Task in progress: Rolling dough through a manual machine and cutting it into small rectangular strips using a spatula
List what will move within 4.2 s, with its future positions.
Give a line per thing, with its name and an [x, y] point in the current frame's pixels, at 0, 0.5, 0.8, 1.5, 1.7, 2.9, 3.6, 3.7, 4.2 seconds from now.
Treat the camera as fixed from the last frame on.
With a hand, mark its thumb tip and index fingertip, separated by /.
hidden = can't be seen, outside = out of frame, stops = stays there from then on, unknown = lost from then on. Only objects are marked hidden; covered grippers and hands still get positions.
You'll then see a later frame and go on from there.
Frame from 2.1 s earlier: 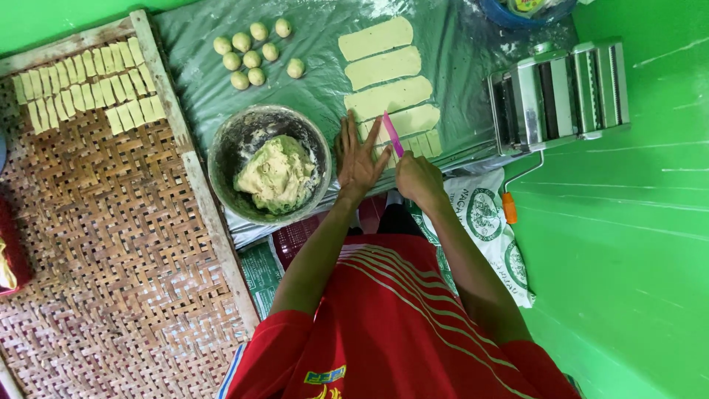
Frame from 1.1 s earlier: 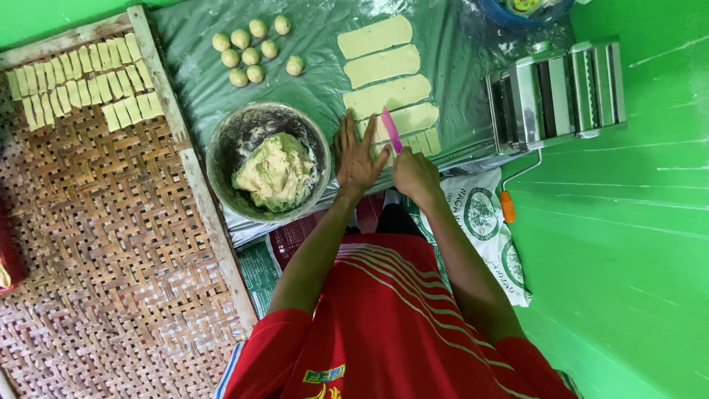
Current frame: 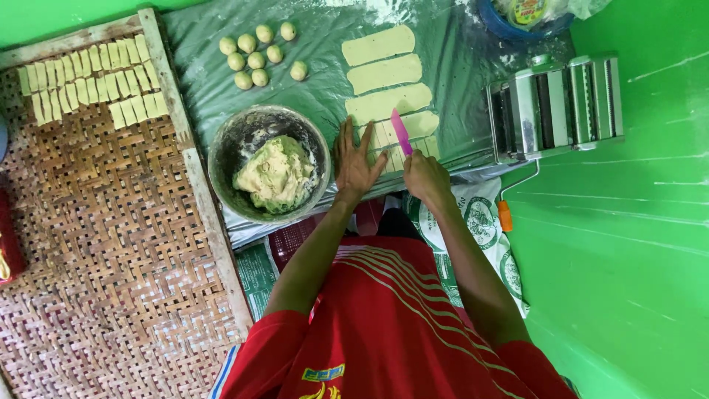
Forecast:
pink plastic spatula: [401, 133] [400, 134] [406, 150] [403, 139] [400, 133] [428, 129] [428, 128] [427, 127] [422, 129]
left hand: [387, 152]/[371, 123] [396, 148]/[389, 121] [397, 149]/[388, 123] [391, 148]/[384, 124] [390, 148]/[382, 125] [414, 142]/[413, 119] stops
right hand: [406, 159]/[411, 166] [405, 161]/[411, 168] [413, 176]/[416, 181] [410, 166]/[412, 172] [406, 161]/[410, 167] [432, 155]/[433, 164] [436, 152]/[435, 161] [435, 153]/[435, 160] [427, 159]/[428, 162]

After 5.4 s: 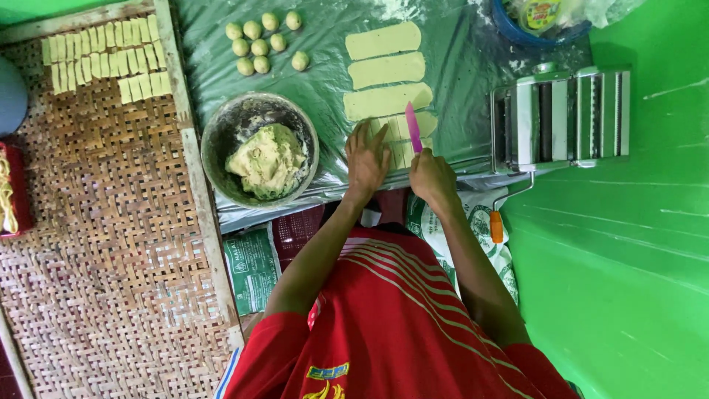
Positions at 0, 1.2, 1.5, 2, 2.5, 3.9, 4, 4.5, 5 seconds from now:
pink plastic spatula: [413, 130] [418, 142] [420, 147] [411, 130] [413, 148] [422, 132] [422, 131] [421, 137] [425, 152]
left hand: [386, 147]/[387, 126] [401, 137]/[404, 115] [366, 131]/[362, 108] [350, 141]/[341, 123] [351, 142]/[342, 125] [407, 148]/[409, 129] [408, 147]/[409, 123] [411, 135]/[412, 116] [411, 136]/[409, 114]
right hand: [415, 158]/[418, 165] [421, 169]/[424, 178] [423, 179]/[425, 188] [411, 157]/[414, 166] [414, 176]/[419, 187] [424, 157]/[427, 166] [424, 157]/[427, 165] [420, 163]/[425, 172] [426, 181]/[430, 189]

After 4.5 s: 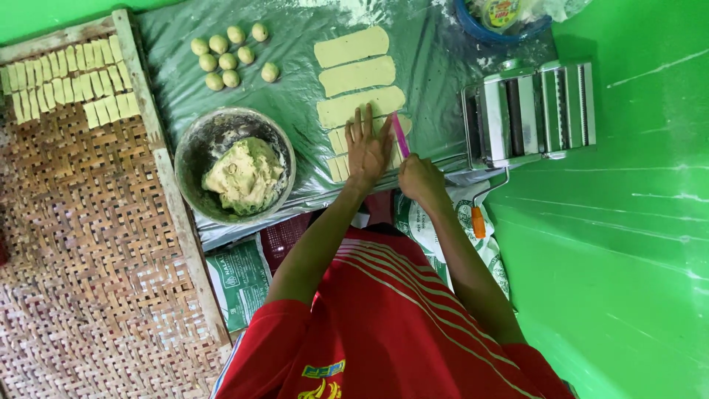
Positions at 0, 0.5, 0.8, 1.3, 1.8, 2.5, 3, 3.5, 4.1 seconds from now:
pink plastic spatula: [401, 137] [406, 153] [403, 138] [412, 128] [407, 135] [408, 132] [428, 135] [465, 178] [400, 161]
left hand: [391, 136]/[391, 117] [392, 137]/[387, 116] [393, 138]/[389, 118] [396, 137]/[392, 118] [401, 137]/[396, 118] [403, 135]/[396, 116] [403, 134]/[400, 114] [416, 122]/[420, 118] [234, 186]/[232, 173]
right hand: [402, 164]/[408, 172] [409, 182]/[414, 189] [402, 171]/[407, 176] [416, 155]/[418, 161] [408, 161]/[413, 165] [408, 160]/[410, 166] [429, 163]/[425, 171] [458, 208]/[453, 218] [403, 191]/[398, 205]

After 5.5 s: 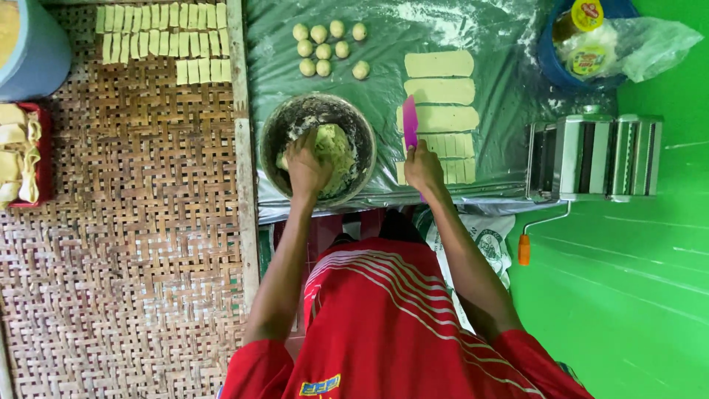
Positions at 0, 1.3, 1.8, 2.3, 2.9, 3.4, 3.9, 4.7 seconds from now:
pink plastic spatula: [410, 123] [408, 118] [408, 130] [444, 152] [423, 164] [428, 139] [452, 131] [456, 136]
left hand: [325, 159]/[316, 130] [398, 129]/[398, 126] [394, 127]/[396, 126] [400, 126]/[399, 120] [315, 153]/[299, 138] [319, 160]/[322, 128] [403, 156]/[408, 133] [404, 131]/[402, 127]
right hand: [406, 151]/[408, 154] [404, 151]/[405, 154] [405, 161]/[404, 165] [442, 184]/[430, 194] [426, 196]/[419, 204] [430, 168]/[426, 170] [453, 160]/[443, 165] [457, 164]/[449, 172]

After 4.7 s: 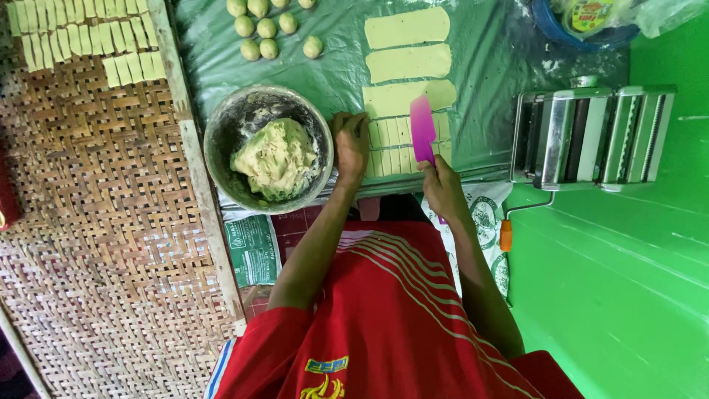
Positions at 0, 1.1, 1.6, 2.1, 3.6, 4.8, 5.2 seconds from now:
pink plastic spatula: [422, 131] [382, 109] [379, 106] [376, 106] [382, 113] [389, 122] [392, 138]
left hand: [369, 120]/[368, 114] [368, 103]/[362, 91] [369, 104]/[368, 90] [363, 105]/[363, 95] [367, 116]/[359, 102] [377, 117]/[381, 99] [375, 117]/[380, 99]
right hand: [424, 165]/[417, 171] [384, 143]/[386, 151] [382, 136]/[386, 144] [376, 143]/[381, 147] [380, 151]/[386, 156] [386, 156]/[392, 165] [392, 170]/[397, 180]

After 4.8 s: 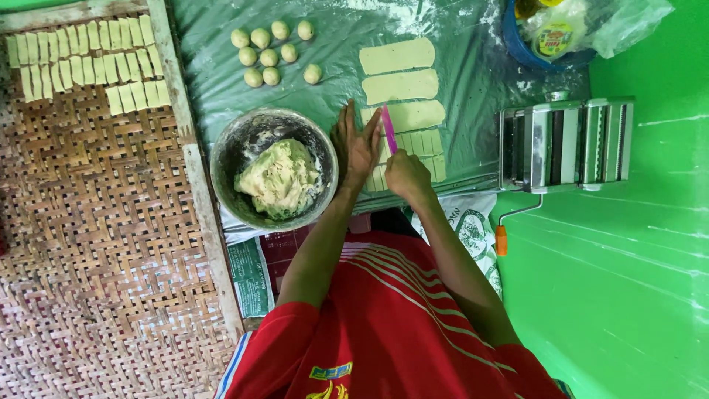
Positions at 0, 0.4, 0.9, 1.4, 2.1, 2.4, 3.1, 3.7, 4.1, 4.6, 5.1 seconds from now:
pink plastic spatula: [389, 131] [393, 145] [391, 125] [397, 122] [396, 121] [399, 135] [398, 133] [408, 116] [405, 117] [402, 116] [408, 139]
left hand: [378, 127]/[381, 111] [376, 127]/[380, 110] [369, 127]/[368, 107] [384, 134]/[383, 114] [392, 137]/[386, 115] [391, 137]/[386, 115] [388, 136]/[384, 113] [386, 137]/[382, 113] [390, 130]/[391, 107] [395, 126]/[394, 103] [392, 124]/[392, 104]
right hand: [388, 162]/[392, 171] [395, 175]/[398, 185] [391, 156]/[394, 164] [399, 150]/[402, 158] [394, 150]/[399, 158] [398, 165]/[403, 176] [399, 165]/[403, 174] [410, 143]/[410, 151] [409, 143]/[410, 152] [405, 143]/[405, 154] [408, 167]/[409, 178]

